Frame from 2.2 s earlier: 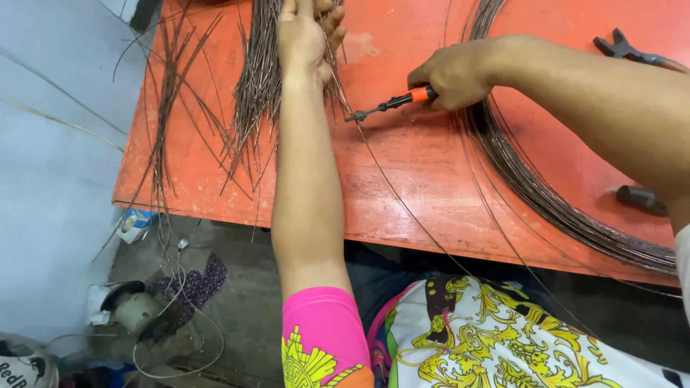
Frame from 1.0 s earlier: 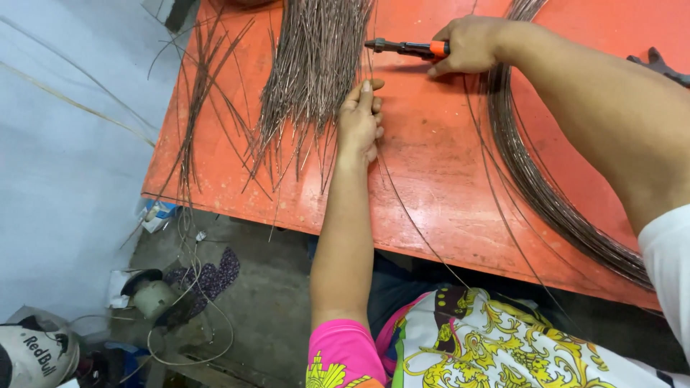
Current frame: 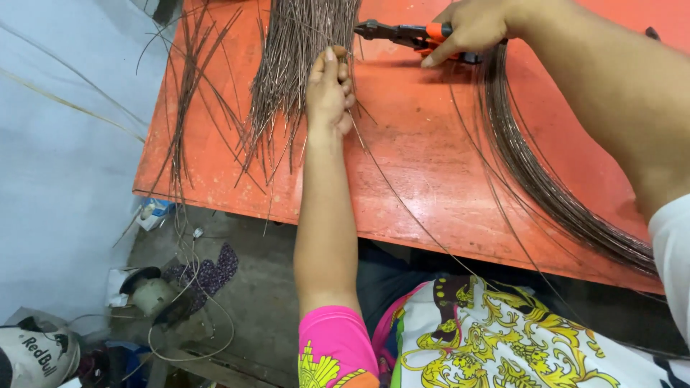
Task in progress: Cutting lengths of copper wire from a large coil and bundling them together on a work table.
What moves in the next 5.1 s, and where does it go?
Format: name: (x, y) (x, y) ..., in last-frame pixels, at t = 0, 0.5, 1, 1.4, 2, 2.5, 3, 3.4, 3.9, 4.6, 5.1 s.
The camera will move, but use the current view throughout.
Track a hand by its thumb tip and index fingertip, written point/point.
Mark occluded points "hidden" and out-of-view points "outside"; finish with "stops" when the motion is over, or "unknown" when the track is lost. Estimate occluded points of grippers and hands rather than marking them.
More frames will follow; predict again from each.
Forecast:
orange-handled wire cutters: (423, 37) (423, 86) (415, 97) (411, 98) (431, 56) (429, 20) (420, 46) (422, 38) (427, 37) (429, 80) (427, 43)
long copper wire strand: (399, 198) (401, 195) (404, 201) (402, 200) (429, 186) (439, 185) (425, 194) (422, 193) (423, 183) (438, 176) (442, 177)
short copper wire piece: (345, 86) (333, 59) (338, 60) (338, 59) (309, 68) (382, 118) (374, 124) (370, 118) (347, 95) (340, 60) (341, 67)
left hand: (332, 52)/(346, 52) outside outside outside (281, 21)/(299, 13) (372, 70)/(389, 66) (362, 82)/(377, 83) (363, 74)/(375, 78) (332, 52)/(346, 52) outside (309, 5)/(331, 6)
right hand: (426, 70)/(446, 60) (437, 100)/(447, 86) (433, 108)/(445, 99) (421, 112)/(435, 98) (453, 72)/(458, 65) (435, 51)/(454, 38) (410, 81)/(446, 64) (413, 74)/(439, 69) (422, 73)/(443, 65) (443, 92)/(459, 77) (434, 65)/(444, 46)

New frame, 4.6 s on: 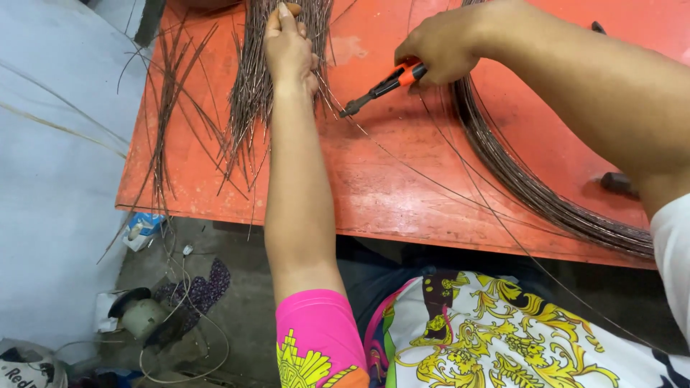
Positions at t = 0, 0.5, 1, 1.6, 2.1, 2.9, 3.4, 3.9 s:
orange-handled wire cutters: (397, 80) (392, 46) (396, 27) (406, 86) (396, 90) (415, 29) (417, 43) (423, 56)
long copper wire strand: (415, 172) (419, 173) (414, 171) (416, 175) (416, 177) (423, 135) (441, 157) (445, 182)
short copper wire piece: (313, 67) (315, 74) (309, 74) (319, 69) (321, 69) (348, 115) (397, 134) (396, 150)
left hand: (279, 7)/(299, 8) (279, 17)/(300, 17) (276, 17)/(296, 16) (284, 13)/(304, 12) (286, 12)/(307, 9) (327, 74)/(342, 67) (375, 93)/(389, 85) (372, 100)/(386, 96)
right hand: (410, 90)/(425, 76) (400, 65)/(408, 48) (409, 65)/(407, 43) (442, 74)/(434, 85) (423, 87)/(427, 86) (435, 60)/(434, 43) (433, 69)/(438, 56) (430, 77)/(447, 57)

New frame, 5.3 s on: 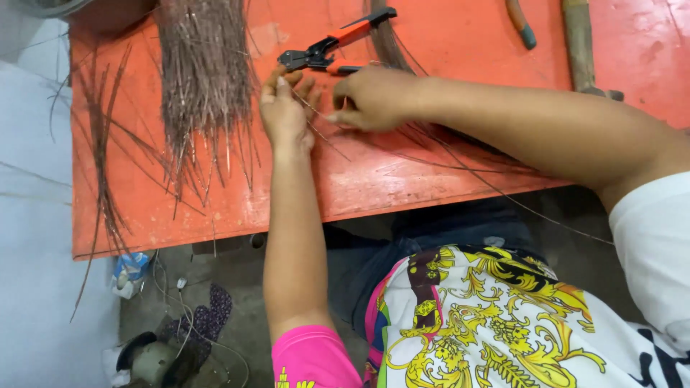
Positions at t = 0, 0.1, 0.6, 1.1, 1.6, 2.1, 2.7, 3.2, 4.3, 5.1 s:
long copper wire strand: (399, 154) (414, 159) (336, 112) (351, 97) (371, 81) (377, 102) (409, 126) (420, 134) (430, 132) (413, 124)
short copper wire piece: (313, 125) (306, 119) (311, 124) (318, 123) (347, 119) (347, 128) (347, 130) (345, 129) (364, 131) (367, 127)
left hand: (278, 80)/(283, 69) (277, 74)/(275, 63) (300, 67)/(301, 60) (320, 70)/(325, 64) (359, 59)/(358, 60) (363, 63)/(360, 68) (364, 63)/(359, 67) (353, 60)/(349, 68) (388, 72)/(379, 76) (401, 82)/(397, 85)
right hand: (330, 119)/(342, 107) (343, 128)/(348, 124) (361, 130)/(353, 126) (388, 116)/(384, 120) (409, 108)/(407, 107) (426, 121)/(417, 125) (461, 152)/(454, 151) (496, 155)/(494, 149) (491, 119)/(501, 128) (451, 144)/(458, 146)

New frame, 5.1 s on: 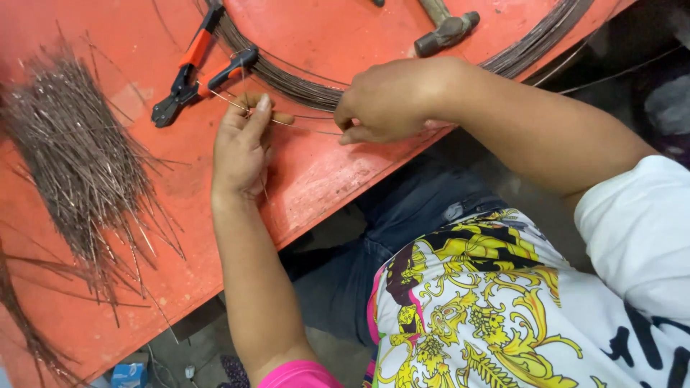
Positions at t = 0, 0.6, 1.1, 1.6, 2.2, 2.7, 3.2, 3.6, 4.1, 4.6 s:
orange-handled wire cutters: (196, 75) (196, 75) (196, 75) (196, 75) (196, 75) (196, 75) (196, 75) (197, 95) (168, 135) (196, 145)
long copper wire strand: (313, 130) (309, 131) (355, 114) (358, 120) (336, 126) (300, 139) (361, 158) (335, 172) (350, 189) (363, 180)
short copper wire piece: (259, 156) (289, 173) (302, 159) (322, 162) (279, 149) (260, 155) (253, 136) (225, 158) (255, 165) (236, 180)
left hand: (269, 100)/(268, 104) (321, 147)/(324, 111) (341, 129)/(325, 85) (345, 109)/(345, 116) (305, 109)/(294, 115) (275, 117)/(259, 114) (265, 117)/(267, 117) (240, 139)/(225, 133) (278, 158)/(274, 158) (289, 165)/(296, 167)
right hand: (343, 140)/(354, 137) (343, 138)/(358, 138) (392, 110)/(401, 122) (365, 134)/(373, 118) (374, 146)/(389, 134) (334, 146)/(334, 140) (267, 85)/(268, 81) (190, 93)/(204, 78) (184, 148)/(197, 132) (188, 106)/(205, 91)

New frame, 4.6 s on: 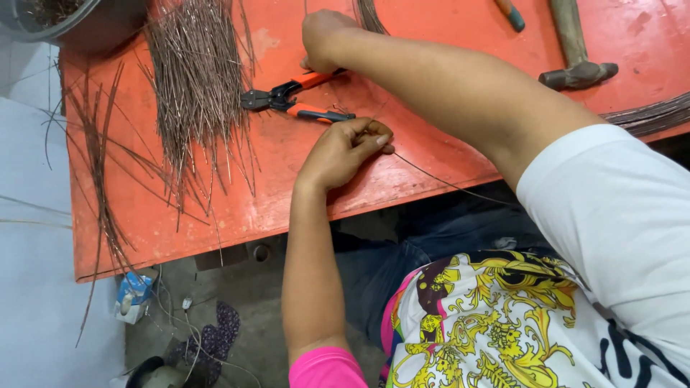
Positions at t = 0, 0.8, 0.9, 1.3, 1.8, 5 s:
orange-handled wire cutters: (293, 97) (294, 114) (290, 114) (266, 137) (251, 135) (251, 135)
long copper wire strand: (437, 178) (383, 160) (384, 152) (393, 120) (384, 155) (363, 50)
short copper wire piece: (334, 135) (274, 105) (274, 105) hidden hidden (314, 110)
left hand: (386, 138)/(390, 142) (305, 104)/(283, 96) (299, 104)/(274, 110) (273, 121)/(257, 140) (233, 111)/(235, 102) (314, 38)/(318, 38)
right hand: (301, 60)/(321, 52) (295, 56)/(295, 51) (293, 48)/(283, 32) (291, 20)/(298, 26) (278, 84)/(287, 85) outside

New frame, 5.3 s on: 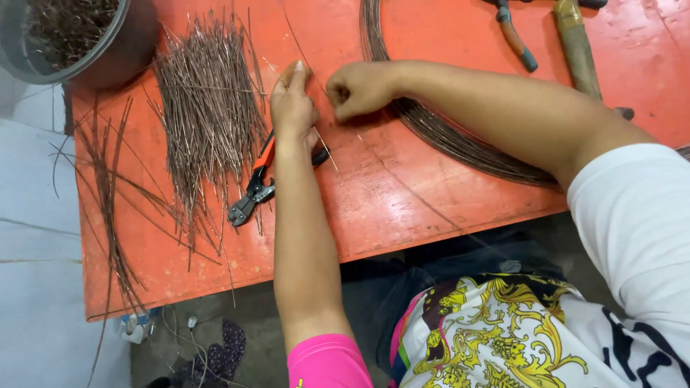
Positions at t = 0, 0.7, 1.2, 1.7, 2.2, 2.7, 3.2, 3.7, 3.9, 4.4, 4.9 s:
long copper wire strand: (388, 170) (393, 161) (375, 180) (391, 158) (373, 193) (389, 159) (422, 142) (400, 160) (417, 141) (415, 146) (402, 121)
short copper wire piece: (313, 127) (324, 167) (312, 154) (309, 153) (307, 151) (339, 154) (324, 144) (333, 145) (340, 142) (355, 134) (383, 145)
left hand: (299, 65)/(301, 65) (361, 106)/(352, 116) (306, 83)/(305, 79) (359, 109)/(349, 109) (294, 80)/(294, 77) (340, 71)/(337, 76) (299, 63)/(309, 67) (312, 71)/(309, 71) (327, 69)/(321, 71) (321, 72)/(321, 74) (383, 75)/(381, 77)
right hand: (340, 117)/(341, 111) (325, 49)/(315, 57) (350, 172)/(359, 162) (321, 57)/(312, 42) (358, 159)/(354, 152) (319, 39)/(312, 24) (362, 112)/(347, 104) (343, 102)/(352, 111) (352, 104)/(350, 101) (376, 105)/(377, 120) (341, 42)/(327, 29)

